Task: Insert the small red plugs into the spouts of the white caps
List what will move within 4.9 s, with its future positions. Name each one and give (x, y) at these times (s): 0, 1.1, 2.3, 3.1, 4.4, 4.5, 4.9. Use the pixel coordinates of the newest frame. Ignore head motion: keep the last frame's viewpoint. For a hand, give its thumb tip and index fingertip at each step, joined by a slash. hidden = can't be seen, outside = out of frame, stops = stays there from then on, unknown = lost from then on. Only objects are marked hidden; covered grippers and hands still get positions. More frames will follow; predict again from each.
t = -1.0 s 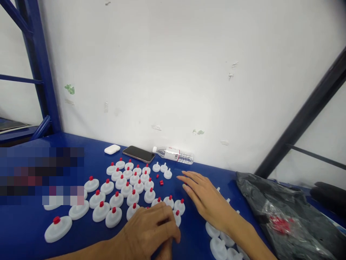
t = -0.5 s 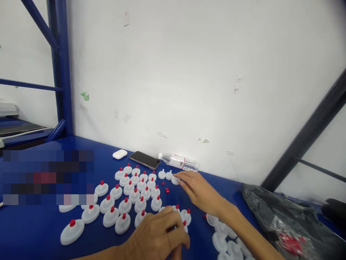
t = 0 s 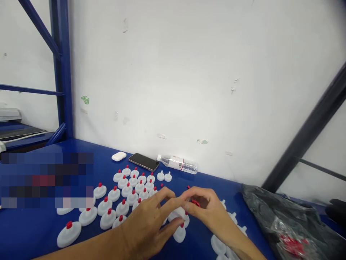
white spouted cap: (177, 213) (179, 214) (180, 213) (180, 217) (183, 205) stops
small red plug: hidden (194, 201) hidden hidden hidden hidden (184, 200)
left hand: (177, 215)/(188, 202) (172, 222)/(191, 216) (173, 212)/(183, 203) (174, 216)/(184, 210) (167, 215)/(180, 218) (167, 218)/(181, 221) (168, 224)/(181, 228)
right hand: (179, 205)/(178, 201) (197, 202)/(197, 206) (185, 206)/(188, 217) (184, 204)/(193, 226) (187, 200)/(186, 203) (187, 200)/(185, 202) (179, 177)/(175, 172)

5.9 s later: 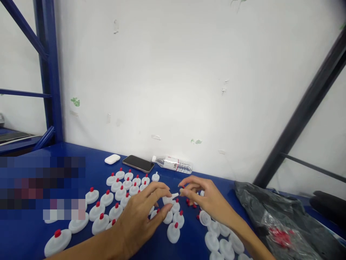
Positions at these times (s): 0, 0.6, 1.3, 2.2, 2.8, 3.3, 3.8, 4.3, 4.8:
white spouted cap: (169, 199) (169, 206) (169, 203) (171, 204) (171, 202) (172, 197) (179, 196) stops
white spouted cap: hidden hidden hidden hidden hidden hidden hidden (195, 198) (170, 212)
left hand: (167, 202)/(173, 198) (167, 211)/(178, 208) (167, 205)/(175, 201) (172, 210)/(177, 193) (174, 207)/(177, 194) (172, 204)/(175, 187) (163, 223)/(181, 233) (163, 236)/(179, 249) (169, 217)/(179, 201)
right hand: (181, 191)/(178, 190) (194, 202)/(189, 207) (178, 197)/(176, 195) (179, 195)/(185, 214) (180, 197)/(183, 215) (181, 192)/(183, 209) (183, 192)/(179, 192) (195, 193)/(193, 194) (175, 200)/(175, 199)

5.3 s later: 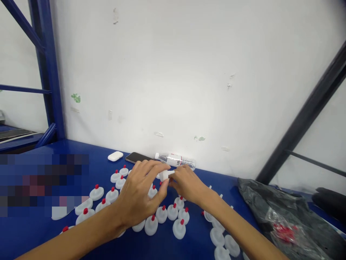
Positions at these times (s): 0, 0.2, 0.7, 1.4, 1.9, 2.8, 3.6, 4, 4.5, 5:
white spouted cap: (164, 175) (163, 184) (163, 182) (171, 187) (174, 193) (190, 193) (191, 215) stops
white spouted cap: (159, 175) (159, 175) (159, 175) (159, 175) (159, 175) (159, 175) (159, 175) (159, 175) (166, 175) (168, 192)
small red plug: hidden hidden hidden (178, 183) hidden hidden (193, 208) stops
left hand: (162, 178)/(170, 170) (163, 185)/(172, 178) (166, 184)/(172, 173) (171, 190)/(176, 178) (178, 198)/(181, 185) (164, 214)/(185, 211) (167, 228)/(182, 229) (171, 249)/(181, 253) (159, 201)/(171, 200) (156, 190)/(167, 189)
right hand: (169, 183)/(168, 187) (170, 186)/(166, 190) (178, 178)/(175, 181) (178, 183)/(178, 184) (183, 185)/(189, 205) (192, 182)/(206, 198) (192, 185)/(190, 185) (171, 176)/(169, 170) (169, 169)/(168, 172) (167, 186)/(170, 186)

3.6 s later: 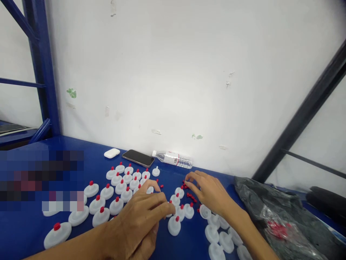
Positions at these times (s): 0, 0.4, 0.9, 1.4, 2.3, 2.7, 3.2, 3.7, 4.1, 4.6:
white spouted cap: (156, 172) (156, 172) (160, 171) (163, 189) (153, 170) (158, 167) (157, 177) (164, 182) (164, 183) (166, 182)
small red plug: (162, 186) (162, 186) hidden hidden hidden hidden (175, 163) (175, 176) (174, 180) hidden
left hand: (161, 224)/(176, 224) (165, 244)/(175, 248) (154, 197)/(167, 195) (152, 186)/(163, 186) (157, 174)/(159, 161) (157, 176)/(162, 168) (157, 180)/(165, 175) (162, 184)/(171, 178) (164, 185)/(171, 178) (167, 186)/(173, 174)
right hand: (189, 182)/(186, 183) (168, 173)/(166, 167) (166, 166)/(165, 169) (164, 183)/(166, 182) (161, 183)/(161, 185) (165, 180)/(162, 183) (175, 163)/(175, 163) (171, 179)/(173, 177) (169, 181)/(171, 180) (174, 181)/(175, 194)

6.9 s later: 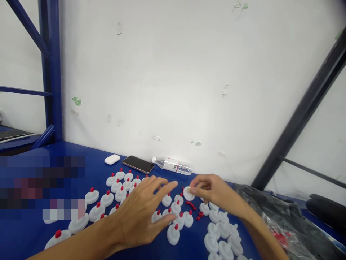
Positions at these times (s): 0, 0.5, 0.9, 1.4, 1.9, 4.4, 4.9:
white spouted cap: (189, 193) (159, 177) (151, 168) (154, 173) (155, 174) (167, 192) (163, 188)
left hand: (172, 208)/(177, 187) (159, 180)/(169, 171) (154, 167)/(154, 164) (159, 173)/(158, 169) (157, 173)/(158, 169) unknown
right hand: (188, 191)/(190, 194) (173, 182)/(171, 185) (157, 191)/(157, 187) (171, 186)/(173, 189) unknown

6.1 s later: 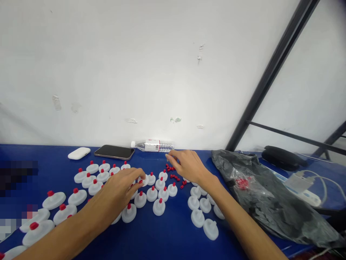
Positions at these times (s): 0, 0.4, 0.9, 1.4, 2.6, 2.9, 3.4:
white spouted cap: (143, 180) (143, 185) (142, 187) hidden hidden hidden hidden
white spouted cap: hidden hidden (186, 166) (179, 162) (148, 179) stops
small red plug: hidden hidden hidden hidden (177, 177) (173, 168) (158, 174)
left hand: (139, 179)/(143, 182) (141, 182)/(144, 186) (141, 181)/(147, 181) (143, 177)/(153, 170) (147, 183)/(151, 171) (143, 183)/(151, 171) (143, 182)/(150, 176)
right hand: (168, 156)/(172, 163) (175, 160)/(178, 162) (184, 165)/(192, 168) (181, 154)/(187, 164) (181, 182)/(180, 181) (173, 172)/(175, 174) (157, 179)/(159, 177)

